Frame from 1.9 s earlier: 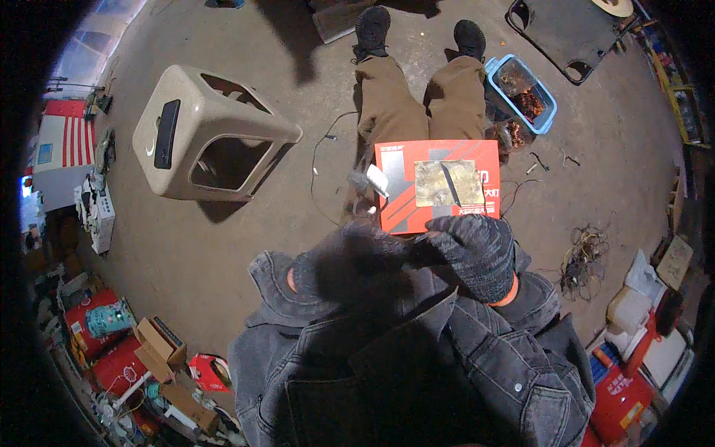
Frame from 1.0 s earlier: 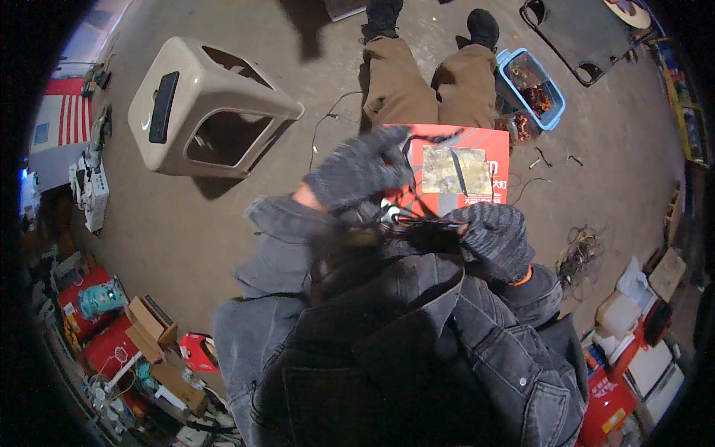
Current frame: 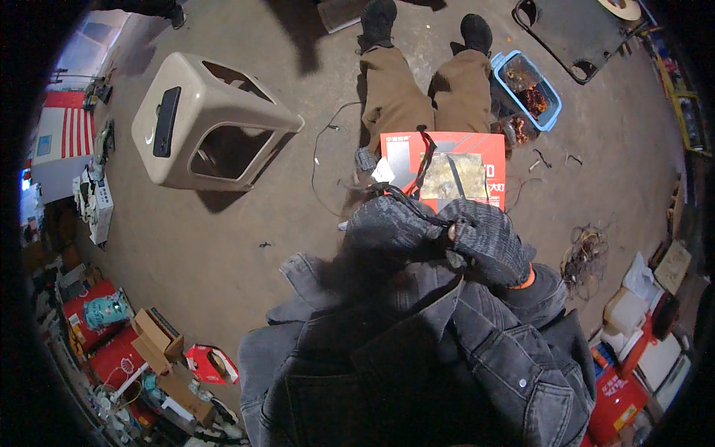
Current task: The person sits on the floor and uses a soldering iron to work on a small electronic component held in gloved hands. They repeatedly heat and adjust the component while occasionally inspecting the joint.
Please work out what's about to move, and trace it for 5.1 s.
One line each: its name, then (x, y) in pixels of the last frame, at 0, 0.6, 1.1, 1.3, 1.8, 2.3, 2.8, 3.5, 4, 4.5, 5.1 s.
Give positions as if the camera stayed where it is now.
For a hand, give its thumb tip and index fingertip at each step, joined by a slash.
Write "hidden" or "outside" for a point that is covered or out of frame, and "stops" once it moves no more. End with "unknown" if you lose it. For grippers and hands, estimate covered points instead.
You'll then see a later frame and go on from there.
black wire harness with connectors: (416, 203) (393, 205) (413, 235) (411, 224) (421, 192) (472, 147) (456, 164) (453, 168) (442, 169) (441, 174) (471, 202)
strip of black wire wrapping: hidden hidden hidden hidden hidden hidden (291, 184) (299, 210) (305, 232) (305, 232) hidden
left hand: (422, 246)/(437, 230) (384, 260)/(395, 244) (398, 212)/(412, 203) (358, 124)/(362, 102) (418, 208)/(415, 178) (389, 255)/(391, 243) (307, 243)/(302, 217) (316, 216)/(316, 202) (304, 218)/(282, 187) (266, 229)/(256, 208) (432, 216)/(439, 200)
right hand: (450, 243)/(438, 230) (434, 248)/(421, 233) (440, 256)/(433, 243) (451, 247)/(454, 240) (450, 248)/(442, 225) (498, 183)/(491, 177) (498, 200)/(480, 201) (488, 203)/(476, 199) (479, 207)/(469, 206) (469, 217)/(465, 206) (497, 232)/(488, 208)

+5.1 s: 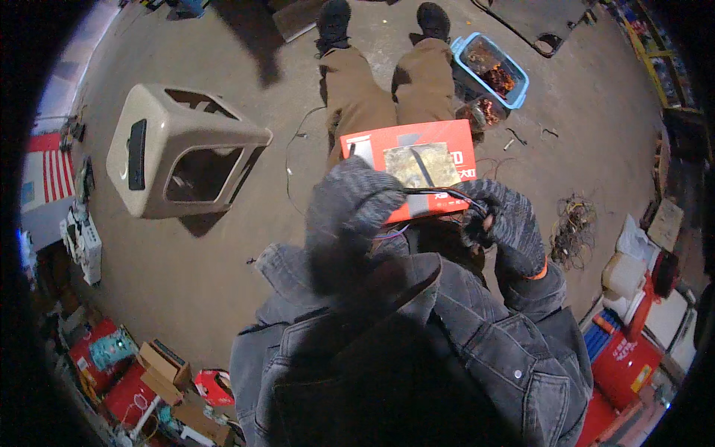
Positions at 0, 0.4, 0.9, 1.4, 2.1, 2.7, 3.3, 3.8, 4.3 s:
black wire harness with connectors: (438, 193) (446, 193) (460, 193) (414, 173) (409, 166) (412, 164) (400, 165) (436, 172) (433, 182)
left hand: (399, 213)/(403, 197) (393, 211)/(399, 193) (402, 227)/(399, 201) (341, 195)/(344, 191) (344, 196)/(349, 187) (366, 213)/(364, 189) (403, 214)/(408, 184) (384, 198)/(388, 172) (380, 221)/(372, 213)
right hand: (470, 220)/(458, 196) (531, 207)/(524, 195) (568, 188)/(558, 181) (580, 162)/(543, 143) (451, 252)/(445, 234) (451, 256)/(444, 236) (449, 204)/(448, 179) (517, 172)/(512, 173) (513, 166)/(509, 162)

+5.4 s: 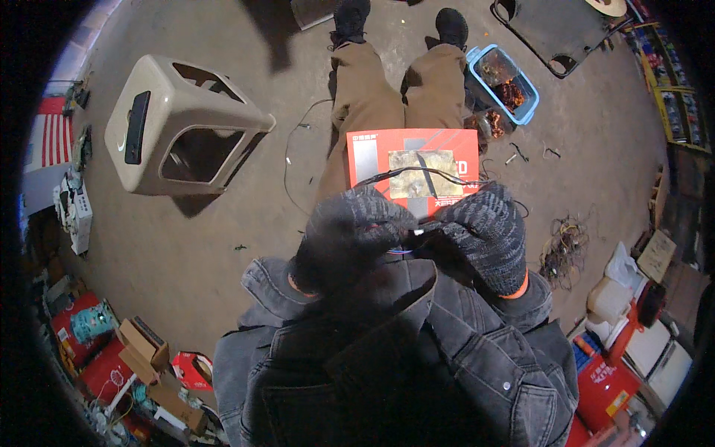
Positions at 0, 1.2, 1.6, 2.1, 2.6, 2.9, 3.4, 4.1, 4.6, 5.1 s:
black wire harness with connectors: (416, 171) (419, 185) (406, 161) (400, 165) (400, 166) (403, 163) (408, 155) (414, 155) (412, 155) (409, 152)
left hand: (393, 243)/(405, 228) (387, 217)/(393, 190) (373, 183)/(376, 165) (371, 182)/(376, 164) (376, 179)/(379, 168) (381, 178)/(383, 169) (383, 169)/(380, 164) (388, 165)/(387, 163) (391, 143)/(392, 135) (390, 146)/(392, 135)
right hand: (446, 231)/(446, 215) (456, 132)/(452, 110) (456, 163)/(455, 156) (427, 180)/(412, 165) (423, 181)/(410, 170) (428, 179)/(411, 169) (430, 165)/(416, 154) (447, 147)/(438, 137) (437, 166)/(429, 155) (425, 161)/(419, 147)

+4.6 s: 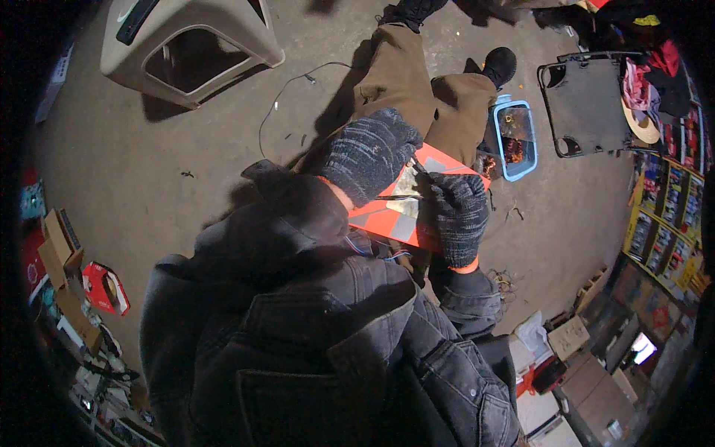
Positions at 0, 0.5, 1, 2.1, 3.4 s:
black wire harness with connectors: (420, 170) (418, 165) (418, 165) (419, 163) (412, 191)
left hand: (407, 149)/(411, 141) (403, 150)/(410, 140) (404, 151)/(406, 141) (403, 152)/(406, 140) (381, 195)/(393, 181)
right hand: (436, 191)/(435, 179) (429, 181)/(431, 167) (426, 192)/(426, 170) (427, 181)/(428, 165) (435, 208)/(435, 190)

